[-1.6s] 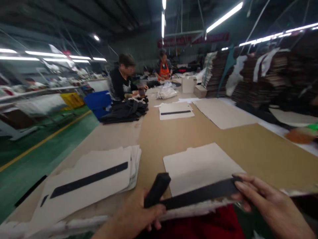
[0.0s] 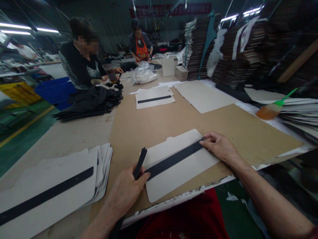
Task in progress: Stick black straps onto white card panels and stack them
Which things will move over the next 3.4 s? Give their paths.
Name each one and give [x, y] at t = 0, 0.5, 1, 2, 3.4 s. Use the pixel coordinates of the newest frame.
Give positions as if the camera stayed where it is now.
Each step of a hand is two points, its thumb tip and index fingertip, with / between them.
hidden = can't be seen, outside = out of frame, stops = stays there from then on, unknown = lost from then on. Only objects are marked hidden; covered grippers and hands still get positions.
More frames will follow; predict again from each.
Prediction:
bundle of black straps: [136, 174] [136, 173] [137, 173] [147, 175] [148, 162]
left hand: [148, 172]/[145, 176] [147, 169]/[146, 172] [147, 170]/[145, 172] [151, 178]/[151, 178] [149, 170]/[147, 167]

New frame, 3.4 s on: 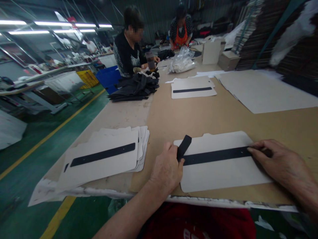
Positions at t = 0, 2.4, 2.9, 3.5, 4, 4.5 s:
bundle of black straps: [181, 151] [152, 100] [147, 104] [180, 99] [223, 110] [241, 134]
white card panel: [220, 161] [189, 87] [190, 88] [192, 89] stops
black strap: [217, 156] [189, 89] [189, 91] [192, 90] stops
white card panel: [268, 95] [268, 95] [268, 95] [268, 95] [260, 95] [274, 121]
left hand: [181, 159]/[179, 155] [169, 100]/[172, 98] [171, 104]/[173, 99] [193, 100]/[194, 101] [239, 113]/[249, 109] [229, 138]/[242, 139]
right hand: [251, 149]/[250, 148] [207, 96]/[201, 92] unknown

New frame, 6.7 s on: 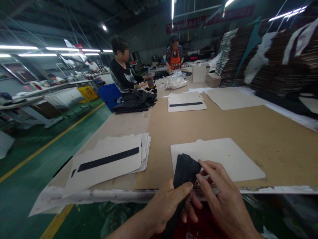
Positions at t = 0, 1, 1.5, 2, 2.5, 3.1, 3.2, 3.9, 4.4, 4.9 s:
bundle of black straps: [181, 187] [165, 183] [167, 158] [168, 155] [168, 156] [169, 156] [169, 156] [176, 162] [174, 157] [175, 156]
black strap: hidden [213, 183] [206, 160] [205, 158] [204, 158] [204, 158] [204, 158] [210, 160] [208, 158] [208, 158]
left hand: [194, 181]/[199, 205] [174, 193]/[174, 190] [177, 161]/[174, 163] [178, 160]/[174, 162] [177, 158]/[174, 161] [178, 158]/[174, 161] [178, 158]/[174, 160] [181, 166]/[182, 168] [179, 161]/[178, 161] [178, 161]/[177, 160]
right hand: [202, 177]/[197, 162] [242, 175]/[241, 170] [239, 153]/[237, 152] [238, 150]/[237, 150] [237, 151]/[236, 150] [236, 149]/[235, 149] [236, 149]/[235, 149] [238, 154]/[236, 154] stops

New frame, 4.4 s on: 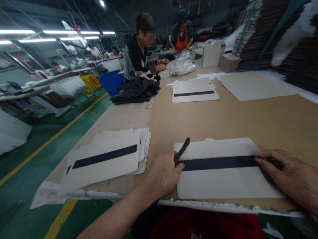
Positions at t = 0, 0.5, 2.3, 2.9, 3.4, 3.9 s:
bundle of black straps: [176, 158] [178, 157] [141, 170] [164, 81] [154, 107] [156, 102]
white card panel: [222, 167] [222, 167] [216, 171] [202, 76] [191, 94] [193, 92]
black strap: [219, 162] [219, 162] [211, 171] [202, 77] [191, 96] [193, 95]
left hand: [182, 164]/[181, 163] [182, 163]/[181, 161] [172, 178]/[178, 176] [167, 82]/[173, 81] [171, 107]/[175, 104] [172, 103]/[177, 101]

